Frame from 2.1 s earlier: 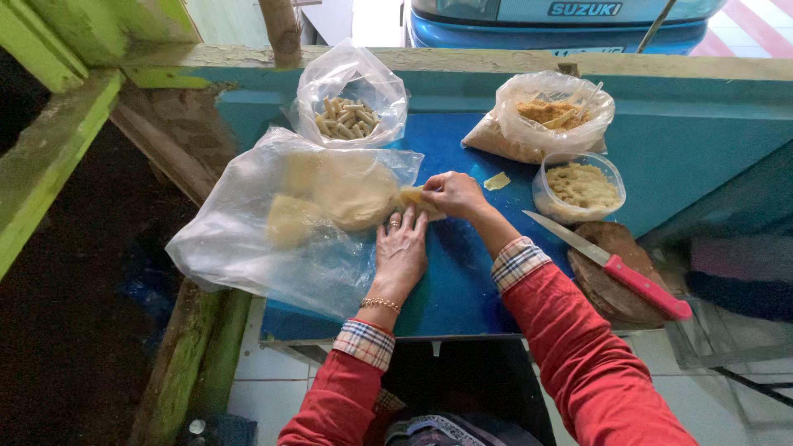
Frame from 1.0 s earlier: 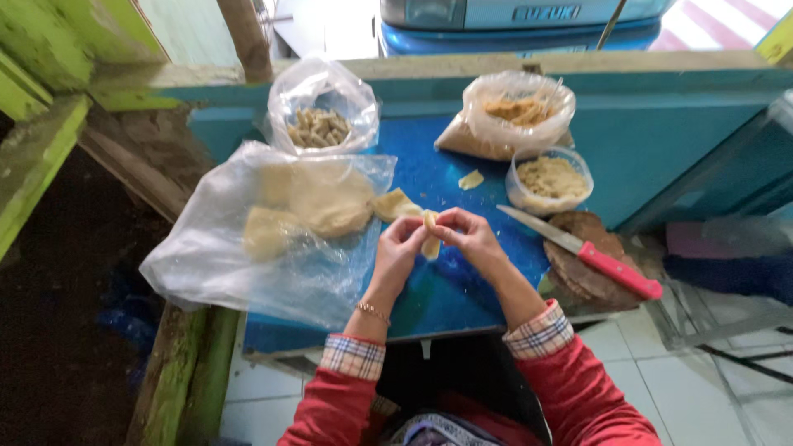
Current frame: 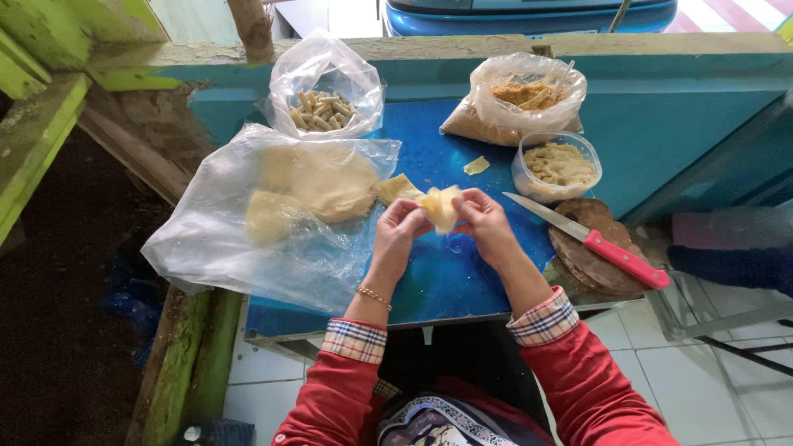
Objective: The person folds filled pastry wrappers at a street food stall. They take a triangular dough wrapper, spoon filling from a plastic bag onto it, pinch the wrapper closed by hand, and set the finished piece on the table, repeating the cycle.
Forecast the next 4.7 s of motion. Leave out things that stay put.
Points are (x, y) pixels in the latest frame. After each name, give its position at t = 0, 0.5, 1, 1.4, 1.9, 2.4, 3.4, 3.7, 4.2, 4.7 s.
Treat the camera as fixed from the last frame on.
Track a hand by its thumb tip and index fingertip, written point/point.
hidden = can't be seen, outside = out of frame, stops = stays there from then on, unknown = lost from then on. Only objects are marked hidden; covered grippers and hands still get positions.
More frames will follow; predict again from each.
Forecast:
thin dough wrapper: (440, 208) (410, 199) (439, 219) (445, 232) (442, 232) (441, 222) (412, 203) (414, 203) (424, 214) (424, 216)
thin dough wrapper: hidden (486, 194) (451, 241) stops
thin dough wrapper: hidden hidden hidden hidden hidden hidden (489, 221) (449, 253) (450, 254) (469, 234)
left hand: (422, 210)/(423, 209) (394, 202)/(393, 199) (427, 215)/(429, 214) (436, 218)/(437, 218) (439, 225)/(435, 220) (437, 223)/(431, 216) (400, 200)/(395, 195) (402, 200)/(396, 196) (414, 205)/(409, 205) (411, 203)/(407, 203)
right hand: (455, 197)/(451, 199) (484, 204)/(487, 207) (454, 221)/(461, 215) (447, 219)/(444, 211) (450, 225)/(444, 221) (461, 216)/(453, 216) (491, 218)/(488, 212) (462, 262)/(457, 253) (459, 269)/(454, 256) (484, 242)/(484, 234)

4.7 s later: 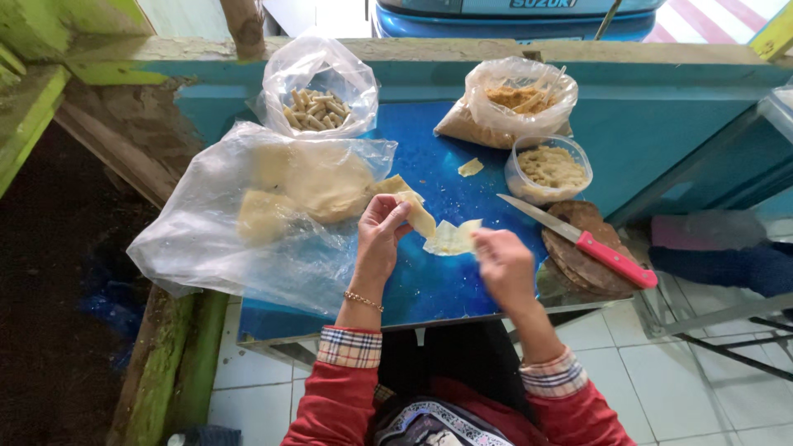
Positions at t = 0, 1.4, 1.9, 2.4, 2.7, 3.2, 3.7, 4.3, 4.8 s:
thin dough wrapper: (418, 217) (447, 230) (437, 221) (412, 209) (413, 209) (445, 230) (478, 311) (463, 295) (461, 295)
thin dough wrapper: (463, 235) hidden (454, 253) stops
thin dough wrapper: hidden hidden (482, 229) (461, 255) (459, 265) (458, 271) stops
left hand: (404, 204)/(400, 204) (428, 225)/(434, 224) (400, 208)/(403, 206) (389, 202)/(393, 199) (392, 204)/(396, 202) (420, 226)/(425, 227) (446, 311)/(443, 308) (451, 304)/(447, 288) (443, 301)/(441, 288)
right hand: (477, 243)/(476, 235) (466, 221)/(456, 220) (508, 221)/(497, 222) (455, 270)/(457, 266) (443, 284)/(444, 270) (486, 250)/(468, 240) (480, 295)/(476, 291) (459, 279)/(457, 273) (463, 266)/(453, 258)

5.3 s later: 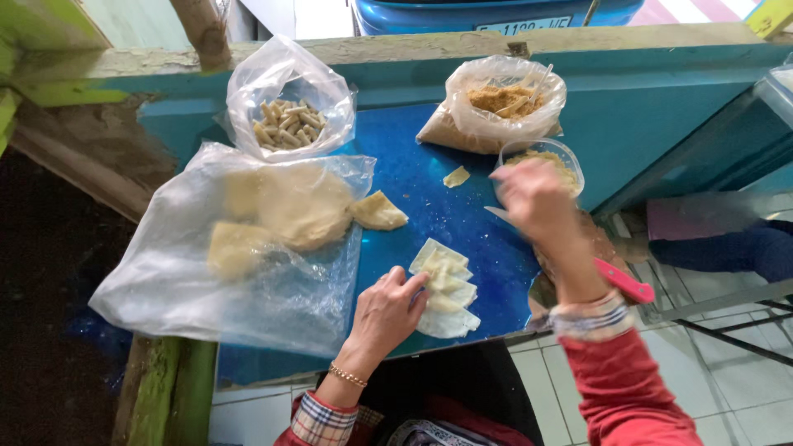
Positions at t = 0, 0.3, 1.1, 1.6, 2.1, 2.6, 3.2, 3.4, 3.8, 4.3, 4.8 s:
small plastic spoon: hidden hidden hidden hidden hidden hidden hidden (511, 108) (504, 116) (498, 122) (527, 110)
left hand: (425, 293)/(426, 278) (419, 297)/(419, 284) (426, 289)/(425, 266) (427, 291)/(427, 266) (430, 302)/(434, 292) (428, 303)/(428, 296) (430, 313)/(423, 316) stops
right hand: (505, 184)/(496, 174) (537, 225)/(535, 206) (466, 258)/(432, 239) (468, 265)/(441, 251) (468, 281)/(436, 272) (474, 288)/(444, 285) (486, 301)/(456, 293) (544, 158)/(531, 148) (518, 105)/(514, 104) (514, 110)/(509, 116) (550, 96)/(547, 97)

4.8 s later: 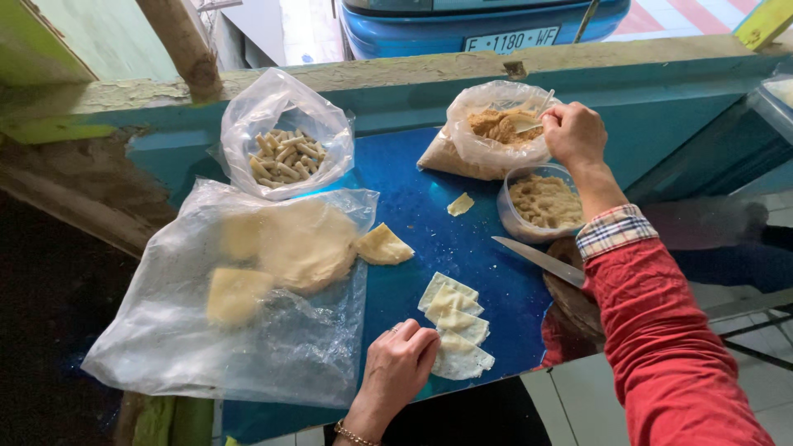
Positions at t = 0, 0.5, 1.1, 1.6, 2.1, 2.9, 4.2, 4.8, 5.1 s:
small plastic spoon: (525, 128) (526, 164) (476, 332) (476, 335) (502, 294) (503, 121) stops
left hand: (437, 342)/(431, 342) (428, 335)/(428, 330) (449, 362)/(459, 339) (447, 366)/(456, 345) (432, 355)/(432, 346) (434, 366)/(425, 360) (447, 371)/(445, 358) (442, 367)/(445, 363) (444, 355)/(440, 357)
right hand: (547, 113)/(544, 114) (555, 160)/(547, 163) (494, 324)/(487, 317) (494, 326)/(489, 319) (527, 283)/(519, 288) (539, 182)/(537, 177) (465, 370)/(462, 353) (462, 373)/(460, 352) (460, 361)/(456, 349)

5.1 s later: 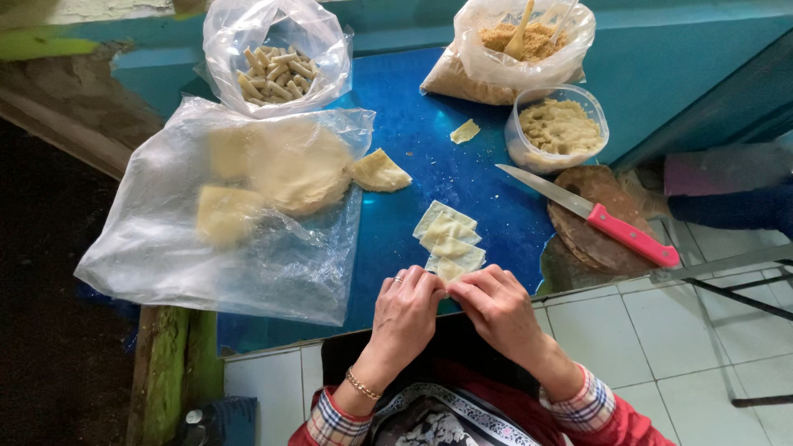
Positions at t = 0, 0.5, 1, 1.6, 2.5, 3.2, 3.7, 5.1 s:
left hand: (441, 290)/(437, 292) (451, 309)/(444, 305) (445, 295)/(438, 297) (449, 310)/(445, 310) (444, 301)/(438, 299) (445, 305)/(442, 306) (445, 301)/(440, 299) (432, 278)/(428, 269)
right hand: (457, 297)/(453, 285) (459, 302)/(457, 296) (463, 296)/(461, 289) (461, 305)/(460, 301) (463, 302)/(462, 294) (459, 307)/(459, 291) (456, 305)/(460, 296) (400, 108)/(392, 93)

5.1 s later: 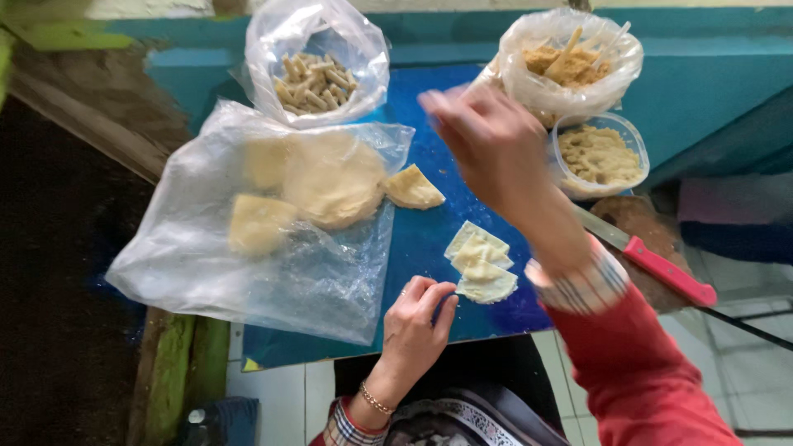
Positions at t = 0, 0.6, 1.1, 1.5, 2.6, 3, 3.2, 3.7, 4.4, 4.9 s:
thin dough wrapper: (486, 284) (476, 284) (471, 287) (468, 298) (473, 301) (473, 301) (473, 301) (473, 301) (472, 307) (474, 315)
left hand: (455, 297)/(452, 287) (451, 293)/(452, 290) (455, 288)/(447, 289) (450, 297)/(444, 288) (449, 309)/(455, 300) (445, 319)/(459, 301) (447, 325)/(460, 308) (456, 336)/(468, 322) (452, 337)/(459, 330) (451, 343)/(457, 334)
right hand: (441, 128)/(434, 113) (494, 286)/(500, 280) (482, 294)/(481, 282) (483, 300)/(481, 288) (475, 244)/(465, 236) (578, 176)/(568, 164) (608, 154)/(588, 150) (611, 193)/(587, 186) (505, 295)/(471, 282) (559, 56)/(559, 41)

